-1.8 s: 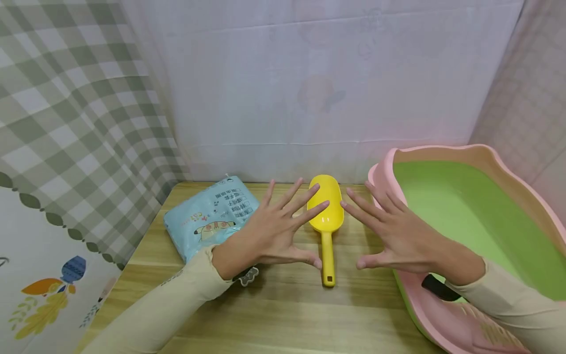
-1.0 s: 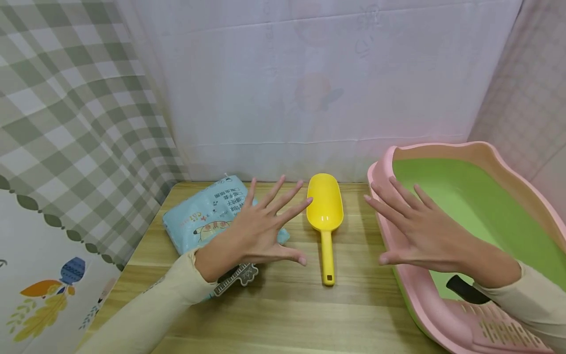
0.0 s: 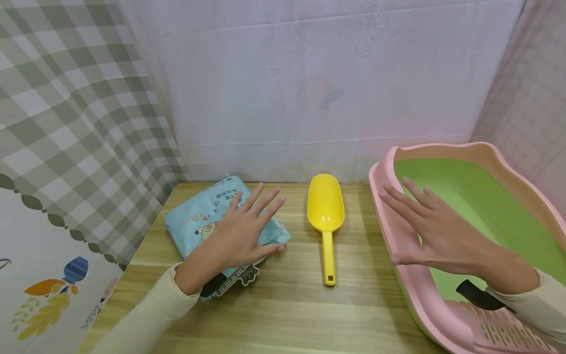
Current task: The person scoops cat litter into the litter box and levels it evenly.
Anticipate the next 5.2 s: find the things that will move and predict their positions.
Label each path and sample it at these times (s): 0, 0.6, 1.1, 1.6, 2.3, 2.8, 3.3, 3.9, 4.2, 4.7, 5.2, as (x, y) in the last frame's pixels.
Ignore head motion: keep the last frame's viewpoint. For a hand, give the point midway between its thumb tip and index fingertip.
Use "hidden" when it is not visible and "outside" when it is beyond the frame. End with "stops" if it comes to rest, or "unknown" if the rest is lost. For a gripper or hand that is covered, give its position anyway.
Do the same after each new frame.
black and white bag clip: (239, 276) (239, 276) (239, 276) (238, 272) (240, 264) (247, 258) (245, 258) (244, 259) (245, 257) (249, 260) (257, 260)
left hand: (280, 224) (246, 252) (234, 285) (226, 279) (226, 268) stops
right hand: (384, 228) (327, 235) (275, 265) (253, 267) (251, 255) (260, 245) (259, 249) (254, 252) (254, 251) (260, 249) (269, 248)

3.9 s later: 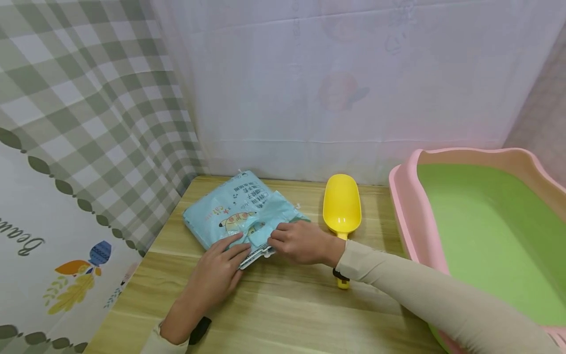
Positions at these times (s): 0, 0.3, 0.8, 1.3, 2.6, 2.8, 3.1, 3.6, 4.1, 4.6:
black and white bag clip: (261, 255) (261, 254) (266, 256) (274, 257) (291, 253) (292, 254) (295, 258) stops
right hand: (268, 249) (268, 248) (274, 246) (283, 246) (299, 248) (299, 250) (302, 254) stops

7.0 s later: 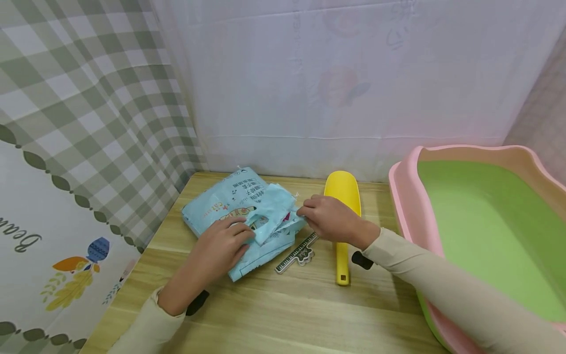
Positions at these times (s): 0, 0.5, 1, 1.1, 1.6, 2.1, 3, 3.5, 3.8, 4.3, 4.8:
yellow plastic scoop: (344, 204) (344, 204) (344, 204) (344, 204) (344, 204) (344, 204) (344, 204) (328, 217) (327, 217) (328, 217) (328, 208)
left hand: (245, 243) (269, 239) (268, 237) (267, 239) (259, 229) (255, 227) (264, 229) stops
right hand: (297, 220) (295, 212) (292, 205) (294, 206) (291, 219) (302, 232) (330, 228) (339, 252) (333, 252) (332, 246) (334, 236)

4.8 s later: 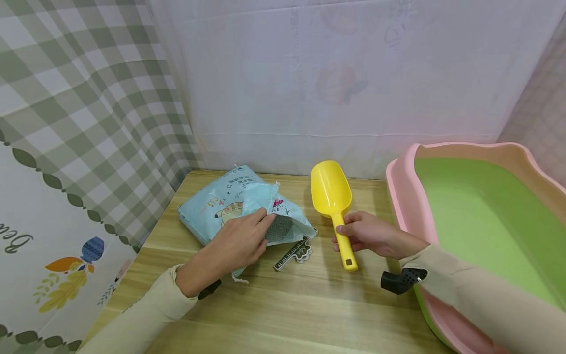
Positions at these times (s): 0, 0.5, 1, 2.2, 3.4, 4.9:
yellow plastic scoop: (333, 204) (336, 210) (345, 225) (323, 245) (307, 236) (293, 235)
right hand: (333, 233) (346, 242) (365, 255) (346, 267) (321, 250) (299, 252)

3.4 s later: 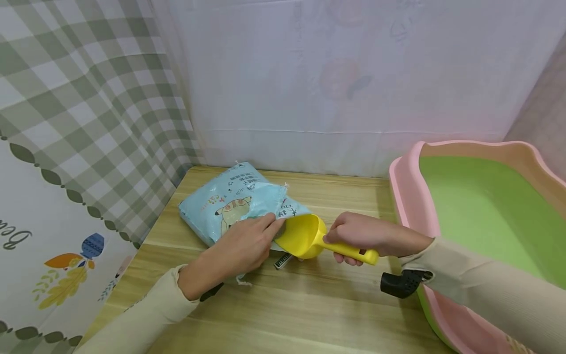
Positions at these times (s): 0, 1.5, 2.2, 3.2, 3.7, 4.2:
yellow plastic scoop: (310, 238) (293, 237) (294, 241) (301, 248) (310, 260) (312, 261)
right hand: (323, 250) (300, 251) (305, 260) (312, 275) (325, 285) (328, 285)

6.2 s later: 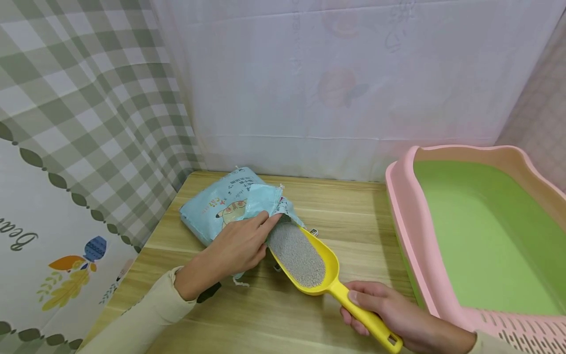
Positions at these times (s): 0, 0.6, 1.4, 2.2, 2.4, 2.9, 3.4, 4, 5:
yellow plastic scoop: (320, 274) (325, 280) (336, 287) (363, 267) (370, 264) (387, 249) (401, 240) (421, 228) (456, 215)
right hand: (340, 305) (347, 313) (364, 324) (388, 308) (396, 306) (413, 289) (428, 280) (452, 270) (485, 253)

